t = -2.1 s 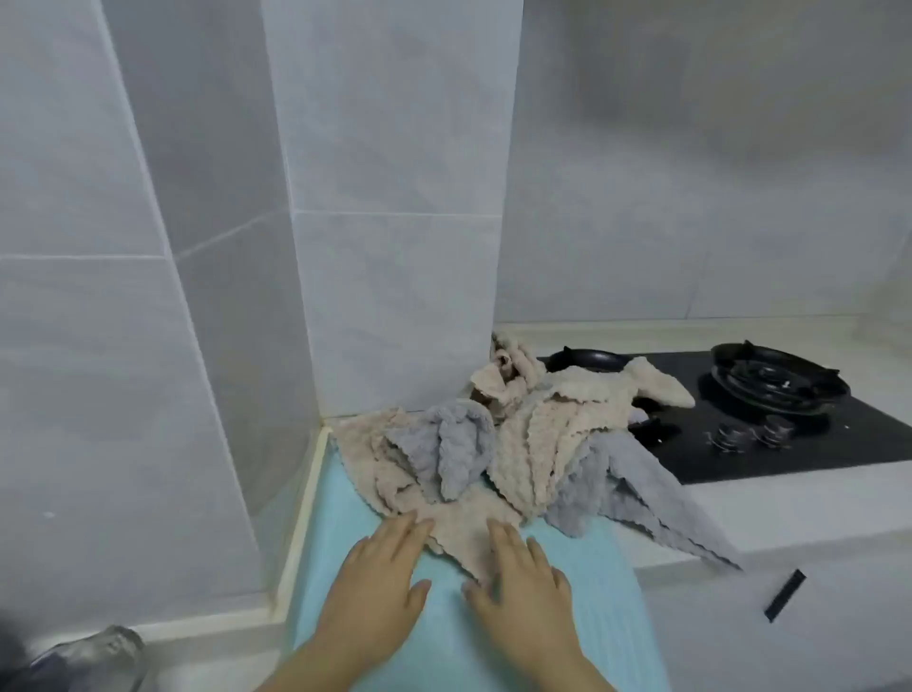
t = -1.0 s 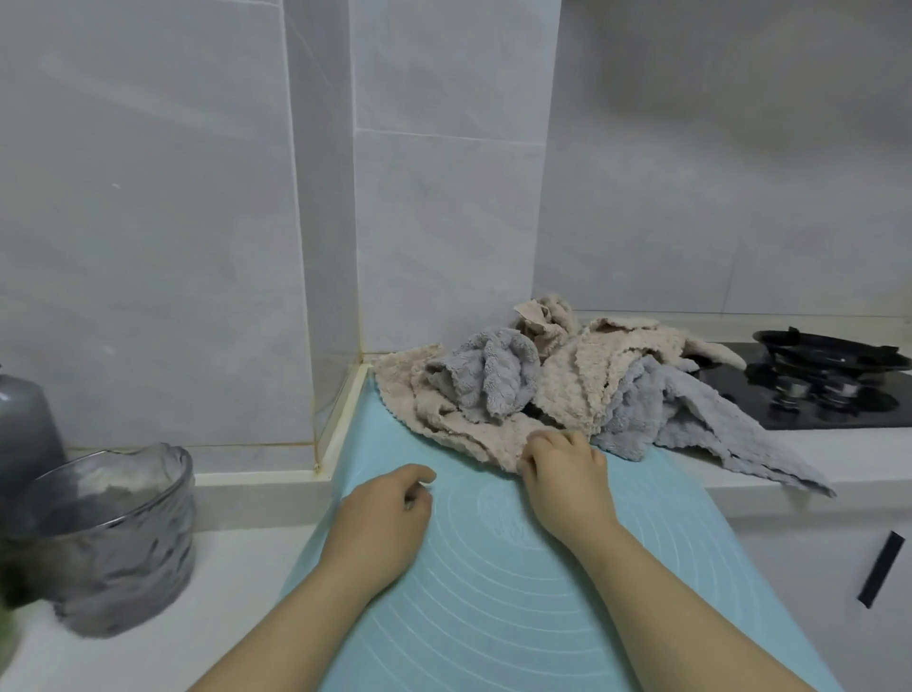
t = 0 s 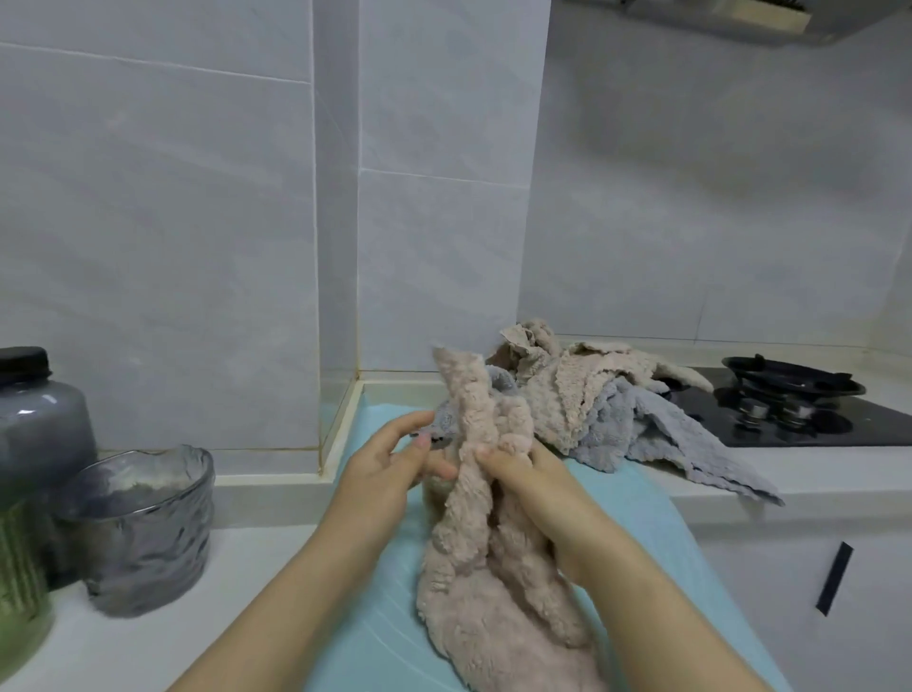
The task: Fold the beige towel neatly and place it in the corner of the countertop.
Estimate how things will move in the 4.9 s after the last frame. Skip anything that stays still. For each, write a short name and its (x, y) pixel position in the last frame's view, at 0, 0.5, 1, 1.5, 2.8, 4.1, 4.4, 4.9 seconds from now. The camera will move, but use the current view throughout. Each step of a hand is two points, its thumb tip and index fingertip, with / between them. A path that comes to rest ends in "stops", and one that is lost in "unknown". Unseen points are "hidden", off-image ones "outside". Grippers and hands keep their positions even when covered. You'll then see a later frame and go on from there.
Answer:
beige towel: (492, 549) (473, 539) (497, 563) (507, 568) (461, 482) outside (513, 620) (487, 585)
left hand: (431, 431)/(444, 411) (450, 459)/(432, 420) (425, 474)/(419, 447) (432, 504)/(453, 496) (432, 536)/(434, 524) outside (379, 538)/(386, 522) (376, 521)/(384, 512)
right hand: (469, 446)/(458, 431) (492, 459)/(507, 433) (549, 496)/(552, 469) (585, 508)/(569, 497) (493, 539)/(491, 535) outside (661, 571)/(674, 608) (596, 536)/(592, 528)

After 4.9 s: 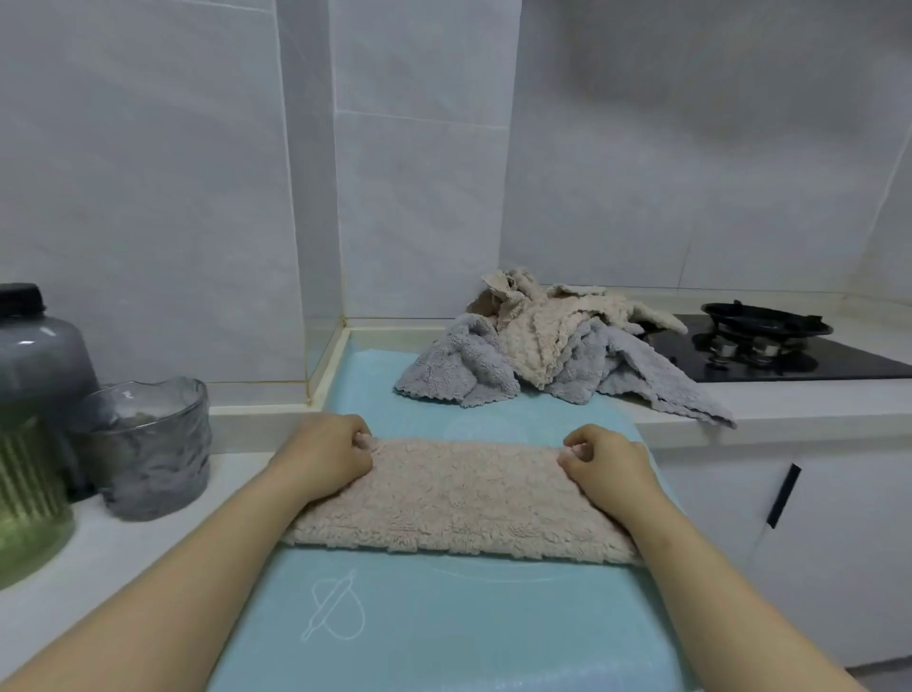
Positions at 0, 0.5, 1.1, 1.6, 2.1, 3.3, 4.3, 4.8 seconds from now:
beige towel: (463, 497) (461, 462) (457, 462) (455, 468) (469, 464) (445, 448) (407, 469) (409, 471)
left hand: (361, 443)/(369, 437) (387, 399)/(376, 385) (353, 402)/(357, 404) (348, 399)/(345, 405) (450, 458)/(452, 419) (366, 360)/(364, 371) (405, 395)/(409, 355) (407, 450)/(417, 421)
right hand: (560, 452)/(558, 447) (558, 392)/(560, 395) (561, 388)/(552, 379) (545, 423)/(566, 413) (548, 427)/(579, 431) (490, 371)/(500, 339) (424, 417)/(415, 392) (426, 454)/(424, 428)

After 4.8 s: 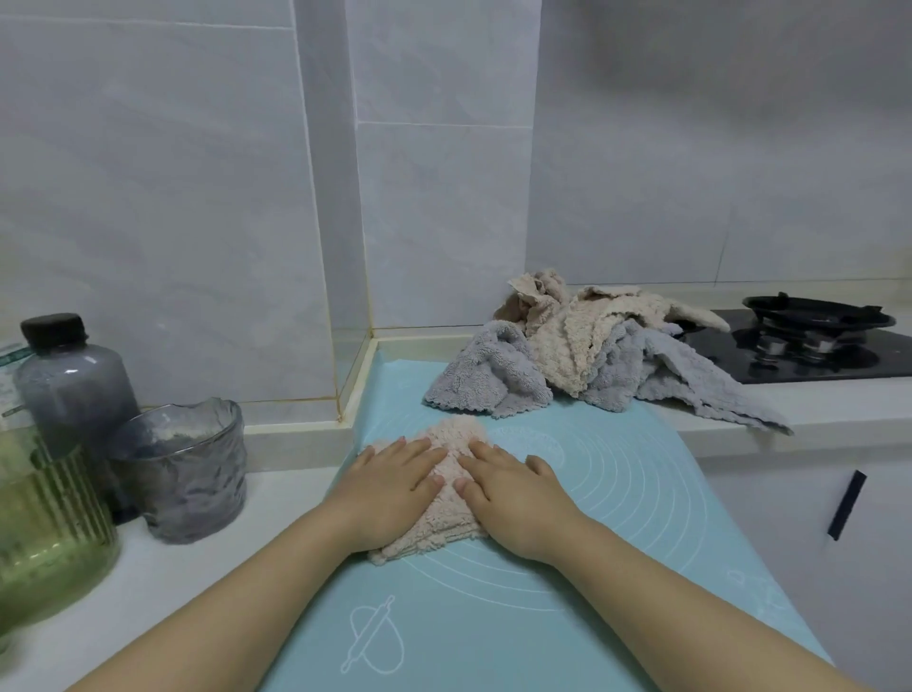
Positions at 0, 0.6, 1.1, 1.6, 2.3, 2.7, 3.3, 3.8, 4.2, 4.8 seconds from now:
beige towel: (442, 489) (434, 487) (454, 441) (762, 403) outside outside outside outside outside outside
left hand: (439, 468)/(448, 437) (395, 457)/(354, 420) (444, 468)/(399, 402) (703, 387)/(698, 361) outside outside outside outside outside/(888, 298) outside/(899, 287)
right hand: (458, 472)/(454, 444) (463, 466)/(495, 490) (477, 456)/(490, 412) (813, 395)/(821, 364) outside outside outside outside outside outside

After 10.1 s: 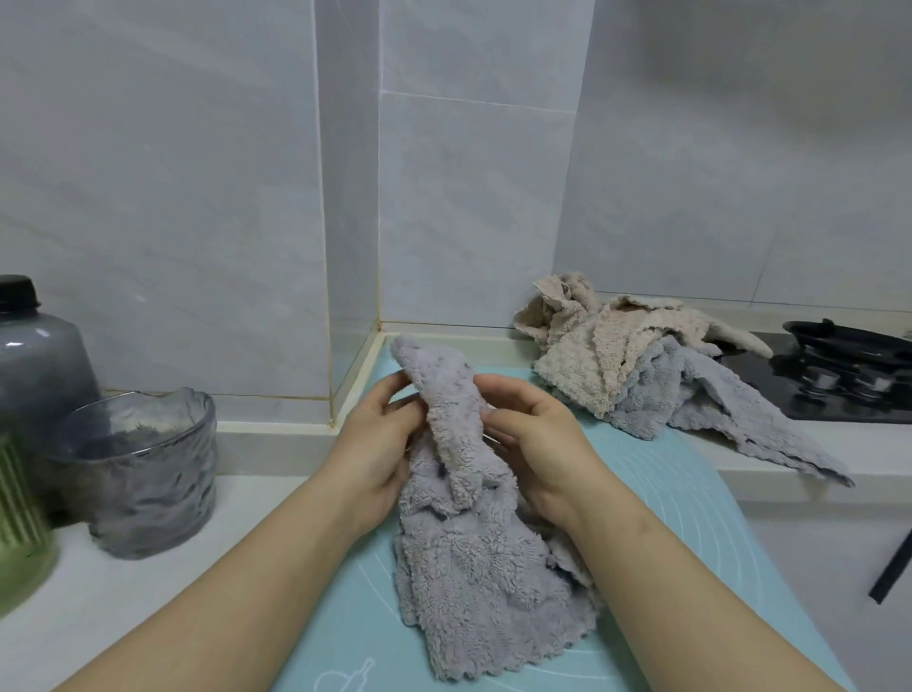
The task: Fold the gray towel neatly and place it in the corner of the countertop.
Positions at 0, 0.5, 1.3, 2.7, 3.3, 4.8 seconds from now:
gray towel: (477, 528) (476, 514) (485, 506) (540, 619) (549, 686) (530, 520)
left hand: (444, 405)/(446, 369) (428, 389)/(415, 335) (385, 432)/(415, 421) (315, 534)/(335, 588) (265, 572)/(311, 565) (335, 422)/(364, 424)
right hand: (467, 415)/(465, 380) (486, 408)/(496, 365) (590, 396)/(572, 358) (710, 553)/(694, 597) (774, 676)/(709, 661) (680, 454)/(704, 486)

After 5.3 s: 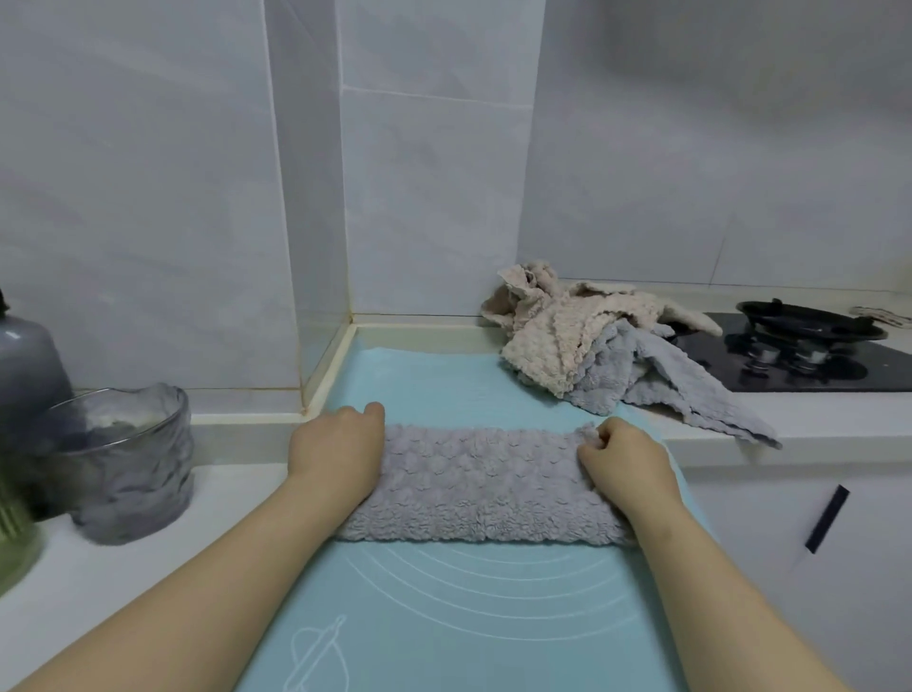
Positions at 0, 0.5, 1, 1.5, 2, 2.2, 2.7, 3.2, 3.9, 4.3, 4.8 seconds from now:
gray towel: (482, 485) (483, 474) (484, 464) (483, 465) (485, 465) (486, 464) (486, 465) (489, 458) (489, 458) (472, 447) (444, 453)
left hand: (349, 431)/(361, 419) (359, 409)/(368, 396) (372, 425)/(385, 390) (341, 432)/(371, 420) (375, 432)/(382, 431) (381, 436)/(381, 427) (370, 427)/(402, 405) (387, 409)/(400, 395) (469, 481)/(484, 450) (391, 371)/(392, 361) (422, 424)/(419, 404)
right hand: (591, 444)/(595, 453) (598, 416)/(595, 416) (585, 428)/(596, 427) (591, 455)/(589, 443) (581, 444)/(601, 459) (586, 447)/(595, 443) (582, 422)/(582, 425) (590, 422)/(593, 409) (595, 429)/(595, 404) (528, 361)/(530, 324) (487, 366)/(483, 366)

